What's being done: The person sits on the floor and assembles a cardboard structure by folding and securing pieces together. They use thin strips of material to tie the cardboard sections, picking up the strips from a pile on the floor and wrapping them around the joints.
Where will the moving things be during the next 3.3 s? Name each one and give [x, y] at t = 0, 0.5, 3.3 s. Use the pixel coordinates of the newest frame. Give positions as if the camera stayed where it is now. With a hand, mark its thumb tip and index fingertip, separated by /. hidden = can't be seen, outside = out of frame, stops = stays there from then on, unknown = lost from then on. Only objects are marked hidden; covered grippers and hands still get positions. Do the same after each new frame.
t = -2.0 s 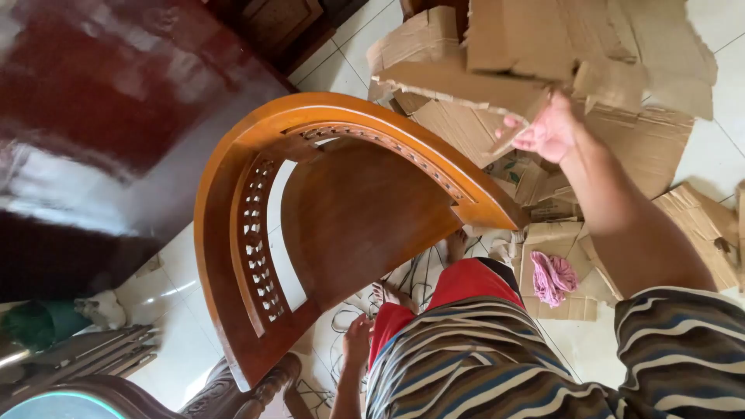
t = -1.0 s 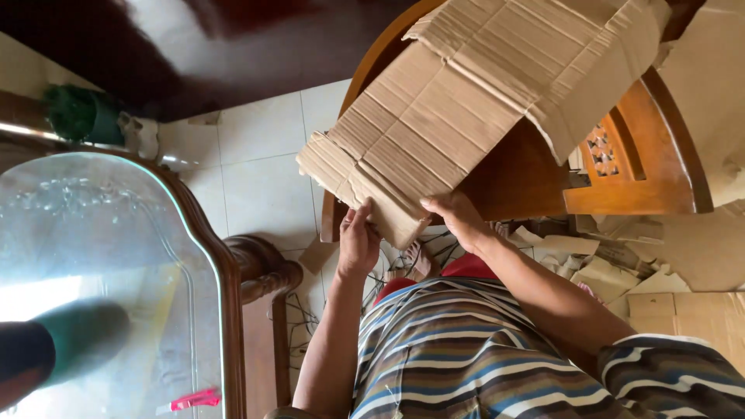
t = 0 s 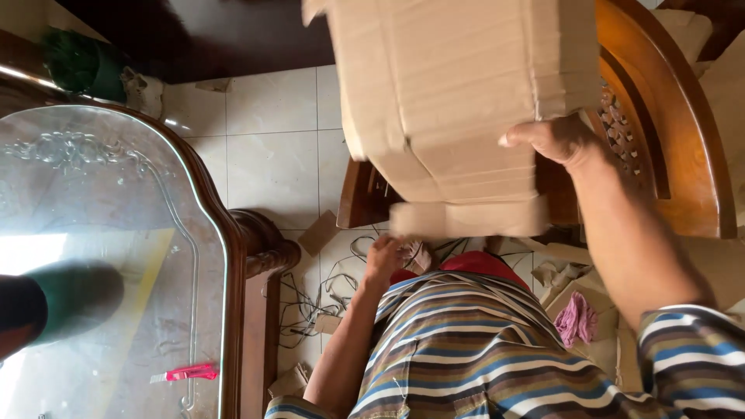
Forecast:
creased brown cardboard sheet: [460, 93] [417, 142] [394, 105]
left hand: [401, 236]/[400, 236] [351, 223]/[314, 209] [377, 170]/[358, 169]
right hand: [509, 138]/[507, 105] [487, 142]/[496, 129] [403, 68]/[386, 23]

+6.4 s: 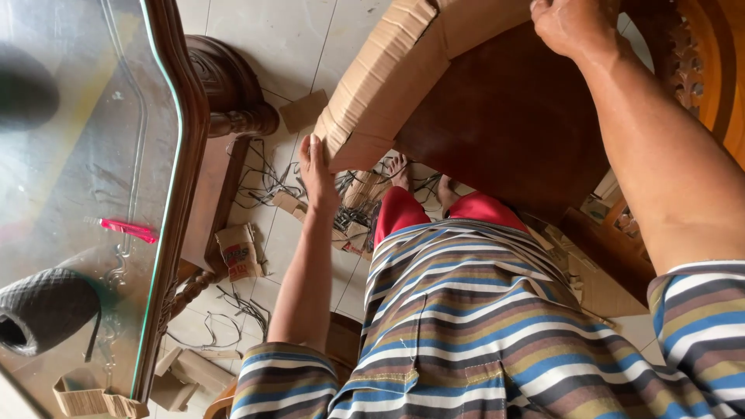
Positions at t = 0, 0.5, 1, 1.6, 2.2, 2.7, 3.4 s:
creased brown cardboard sheet: [421, 44] [429, 38] [442, 27] [433, 21] [422, 28] [421, 38] [416, 46]
left hand: [315, 140]/[308, 133] [338, 115]/[314, 100] [379, 107]/[360, 94] [369, 106]/[348, 97] [363, 108]/[353, 98] [373, 51]/[379, 62] [337, 47]/[347, 63]

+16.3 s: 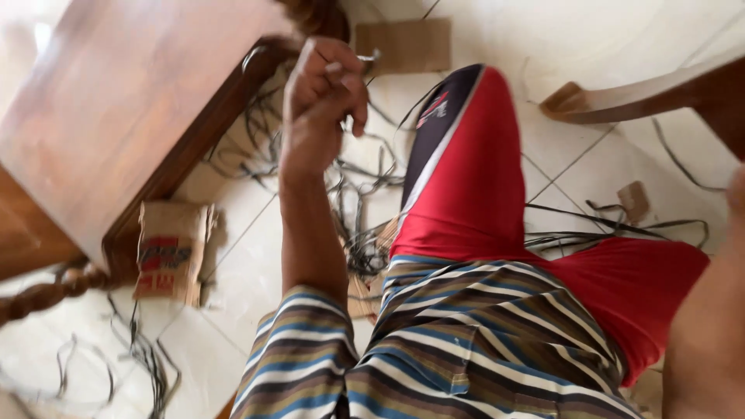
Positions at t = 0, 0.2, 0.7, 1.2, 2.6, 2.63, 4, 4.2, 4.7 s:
thin dark tying strip: [365, 61] [488, 123] [642, 242] [697, 198] outside outside hidden hidden hidden
left hand: [365, 92]/[356, 72] [496, 136]/[500, 127] [604, 245]/[627, 240] [609, 139]/[611, 143] outside outside unknown
right hand: [727, 102]/outside [730, 144]/outside outside outside outside outside unknown

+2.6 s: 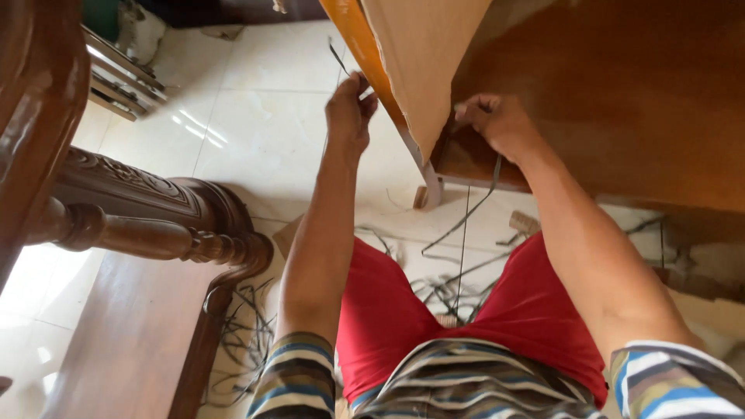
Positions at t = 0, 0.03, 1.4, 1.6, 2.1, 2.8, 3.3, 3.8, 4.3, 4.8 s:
creased brown cardboard sheet: [421, 52] [421, 52] outside outside stops
thin dark tying strip: [496, 172] [497, 171] outside outside outside outside outside outside outside outside
left hand: [354, 73]/[366, 72] [351, 70]/[362, 70] outside outside outside outside outside outside outside outside
right hand: [459, 108]/[456, 113] [461, 105]/[458, 112] outside outside outside outside outside outside outside outside

